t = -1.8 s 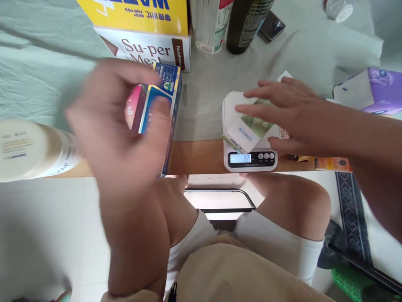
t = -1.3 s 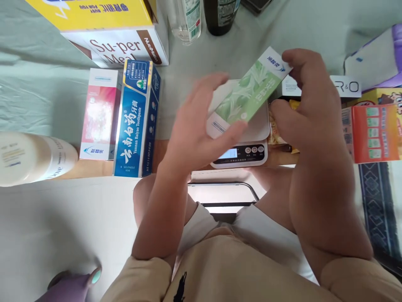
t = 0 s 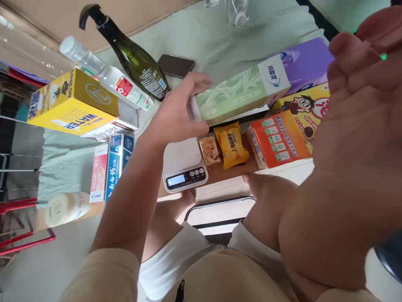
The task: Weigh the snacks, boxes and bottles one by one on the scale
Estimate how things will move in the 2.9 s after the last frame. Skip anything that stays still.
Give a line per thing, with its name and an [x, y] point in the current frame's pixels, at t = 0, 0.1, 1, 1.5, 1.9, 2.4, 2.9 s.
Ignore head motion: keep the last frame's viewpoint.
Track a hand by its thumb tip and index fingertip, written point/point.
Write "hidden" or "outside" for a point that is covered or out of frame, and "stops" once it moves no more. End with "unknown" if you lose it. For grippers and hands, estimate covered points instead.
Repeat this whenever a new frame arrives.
green toothpaste box: [240, 91] [242, 93] hidden hidden hidden hidden [244, 109]
pink toothpaste box: [99, 173] [99, 173] [99, 173] [105, 173] [99, 169] [94, 161] [164, 146]
left hand: [203, 125]/[211, 84] [213, 118]/[222, 83] [62, 184]/[59, 171] [115, 186]/[99, 172] [108, 188]/[85, 173] [105, 195]/[84, 172] [165, 171]/[157, 161]

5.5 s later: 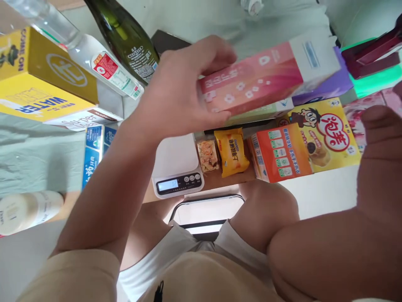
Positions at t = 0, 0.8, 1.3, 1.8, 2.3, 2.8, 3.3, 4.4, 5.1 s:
pink toothpaste box: [264, 77] [263, 90] [255, 94] stops
blue toothpaste box: [96, 154] [96, 154] [96, 154] [96, 154] [96, 172] [108, 163] [163, 153] [160, 148] [150, 161]

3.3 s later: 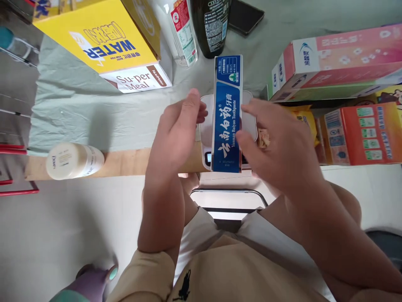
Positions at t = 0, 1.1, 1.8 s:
left hand: [197, 80]/[208, 113] [218, 154]/[211, 114] [185, 127]/[176, 114]
right hand: [237, 132]/[235, 109] [303, 151]/[287, 149] [288, 174]/[280, 173]

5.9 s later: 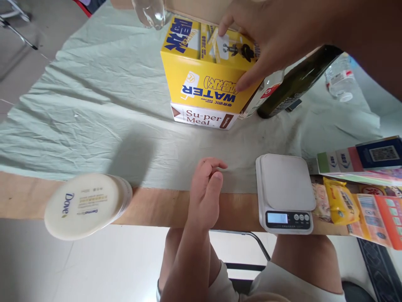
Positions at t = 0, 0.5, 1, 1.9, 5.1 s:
yellow WATER box: [210, 65] [212, 66] [211, 65] [336, 174] [323, 172]
left hand: [218, 167]/[227, 170] [200, 163]/[214, 152] [193, 162]/[218, 154] [224, 179]/[241, 173] [264, 185]/[268, 171]
right hand: [231, 93]/[223, 28] [239, 96]/[221, 32] [235, 100]/[210, 38] [344, 223]/[343, 149] [393, 227]/[377, 205]

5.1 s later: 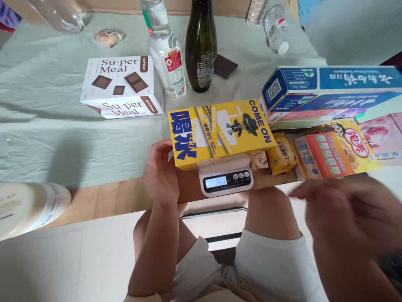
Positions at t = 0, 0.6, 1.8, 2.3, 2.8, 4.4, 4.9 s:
yellow WATER box: [220, 132] [211, 139] outside [283, 56] [280, 77] [261, 76] [261, 76]
white Su-per Meal box: [122, 84] [122, 84] [122, 84] [122, 84] [122, 84] [121, 111] [164, 117]
left hand: [144, 158]/[170, 145] [168, 180]/[171, 135] outside [266, 42]/[256, 43] [258, 71]/[256, 70] unknown
right hand: [285, 165]/[281, 149] [238, 179]/[248, 141] unknown

